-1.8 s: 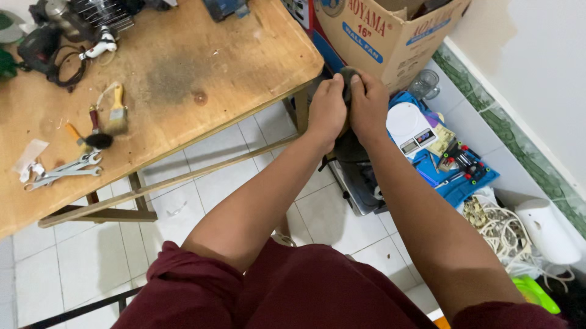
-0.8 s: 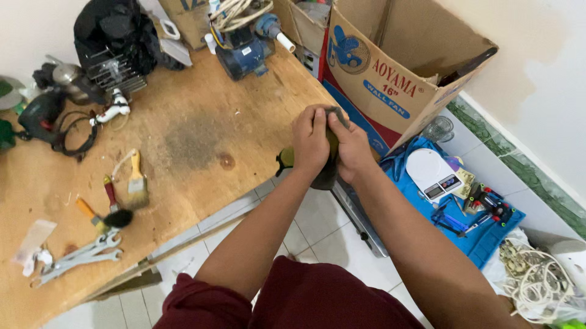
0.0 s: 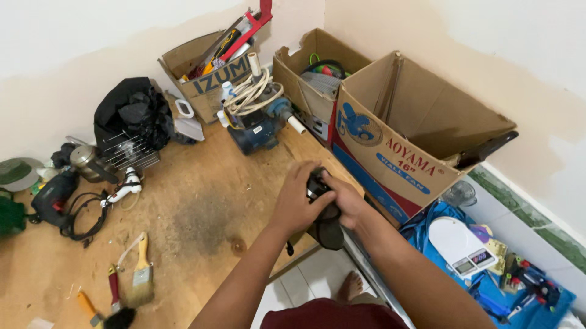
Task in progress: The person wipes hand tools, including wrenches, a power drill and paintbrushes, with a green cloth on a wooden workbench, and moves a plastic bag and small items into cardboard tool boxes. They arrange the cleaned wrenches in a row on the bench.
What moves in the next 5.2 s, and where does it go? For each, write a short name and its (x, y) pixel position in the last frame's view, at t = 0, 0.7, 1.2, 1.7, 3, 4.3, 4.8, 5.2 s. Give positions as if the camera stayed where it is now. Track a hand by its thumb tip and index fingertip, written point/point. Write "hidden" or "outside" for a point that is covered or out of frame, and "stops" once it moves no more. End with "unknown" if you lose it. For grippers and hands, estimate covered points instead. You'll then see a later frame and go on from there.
green and grey cloth: (327, 218) (369, 138) (382, 111) (368, 116) (343, 77) (339, 85) stops
round metal piston: (314, 191) (359, 111) (373, 95) (367, 106) (414, 101) (361, 144) (364, 140) (363, 139)
left hand: (332, 197)/(317, 164) (374, 107)/(357, 102) (377, 80)/(366, 102) (357, 92)/(367, 104) (359, 88)/(343, 77) (347, 92)/(340, 85) stops
right hand: (323, 170)/(309, 179) (378, 114)/(368, 110) (387, 99)/(387, 104) (381, 88)/(371, 94) (414, 107)/(420, 105) (359, 148)/(357, 155) (361, 148)/(361, 151) (367, 149)/(365, 154)

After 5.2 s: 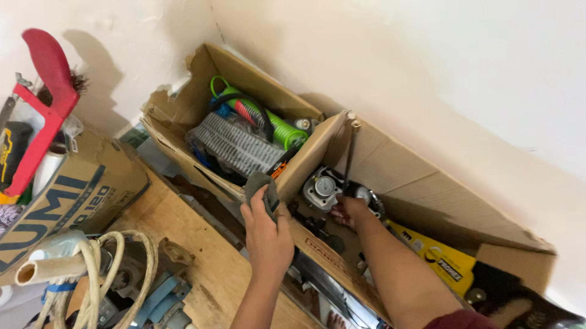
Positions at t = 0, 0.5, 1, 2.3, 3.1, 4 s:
green and grey cloth: (262, 190) (246, 257) outside outside outside outside
left hand: (281, 205)/(264, 187) (269, 262)/(233, 239) outside outside outside outside
right hand: (337, 196)/(336, 200) (375, 208)/(361, 201) outside outside outside outside

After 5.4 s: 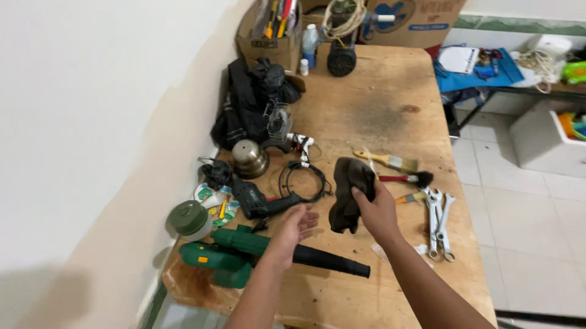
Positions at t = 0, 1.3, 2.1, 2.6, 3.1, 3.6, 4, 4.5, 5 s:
green and grey cloth: (351, 194) (350, 209) (319, 223) (307, 219) stops
clear plastic bag of small parts: (381, 249) (381, 249) (381, 247) (399, 220) (363, 202) (328, 197) (253, 203) (228, 198) (336, 186)
crumpled white scrap: (419, 249) (419, 249) (419, 249) (419, 249) (403, 247) (393, 234) (319, 201) (256, 179) (256, 179)
left hand: (302, 205)/(313, 204) (328, 183)/(333, 177) (318, 201)/(307, 189) (367, 219)/(353, 204) (361, 202)/(362, 203) (329, 202)/(330, 201) (254, 206)/(253, 203) (226, 200)/(228, 198) (330, 189)/(331, 189)
right hand: (354, 192)/(358, 184) (411, 230)/(413, 232) (402, 252)/(403, 240) (405, 231)/(402, 232) (412, 242)/(411, 233) (398, 238)/(398, 233) (326, 205)/(325, 196) (273, 196)/(275, 179) (340, 195)/(339, 199)

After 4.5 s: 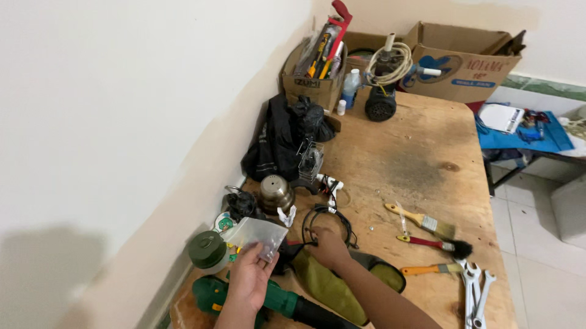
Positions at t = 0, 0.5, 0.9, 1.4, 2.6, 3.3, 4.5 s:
clear plastic bag of small parts: (257, 238) (378, 252) (478, 314) outside (460, 246) (504, 237) (548, 80)
left hand: (257, 245)/(259, 241) (373, 259)/(373, 257) (457, 321)/(459, 319) outside (444, 289)/(443, 290) (506, 249)/(506, 248) (548, 86)/(541, 84)
right hand: (305, 247)/(310, 227) (385, 269)/(381, 272) outside outside (485, 238)/(479, 250) (534, 220)/(513, 227) (558, 65)/(553, 69)

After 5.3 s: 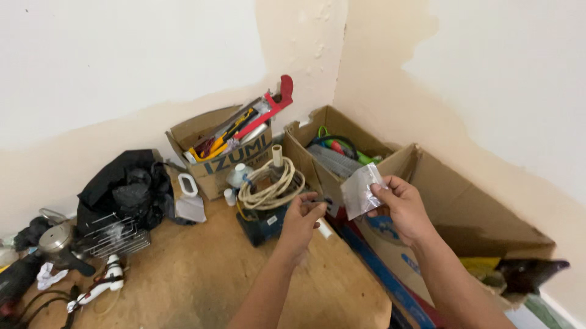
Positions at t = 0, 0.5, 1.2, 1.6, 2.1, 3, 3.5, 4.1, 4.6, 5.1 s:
clear plastic bag of small parts: (362, 190) (354, 143) hidden hidden hidden hidden hidden hidden hidden hidden
left hand: (322, 206)/(317, 197) (333, 176)/(334, 179) (318, 180)/(319, 181) (270, 179)/(270, 173) outside outside outside outside outside outside
right hand: (375, 186)/(371, 190) (360, 134)/(360, 133) (337, 166)/(338, 165) (314, 163)/(309, 162) (206, 257)/(201, 252) outside outside outside outside outside

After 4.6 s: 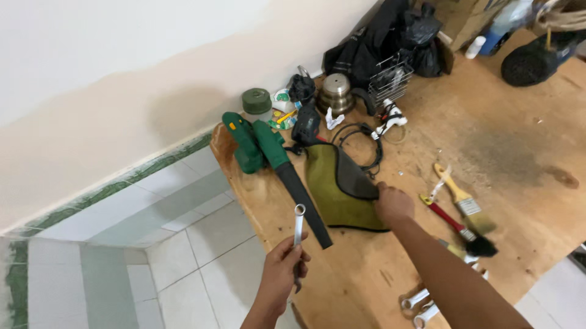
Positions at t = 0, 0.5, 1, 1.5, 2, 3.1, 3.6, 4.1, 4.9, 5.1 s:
green and grey cloth: (343, 187) (408, 194) (360, 293) (355, 275) (322, 246) (322, 242) (334, 182) (341, 190) (349, 194) (349, 200)
small silver combination wrench: (299, 242) (304, 195) (357, 273) (323, 220) (324, 223) (326, 195) (378, 194) (380, 190) (335, 196) hidden
left hand: (298, 248)/(306, 237) (302, 201)/(311, 194) (349, 279)/(347, 288) (302, 218)/(329, 226) (301, 210)/(322, 222) (312, 195)/(312, 189) (334, 177)/(342, 192) (340, 157)/(348, 188) (336, 172)/(335, 200) (336, 179)/(317, 204)
right hand: (374, 202)/(381, 193) (456, 191)/(459, 188) (398, 252)/(398, 258) (421, 294)/(406, 276) (355, 243)/(362, 232) (383, 241)/(392, 243) (312, 195)/(328, 174) (308, 198)/(325, 175) (341, 210)/(361, 189) (318, 202)/(327, 187)

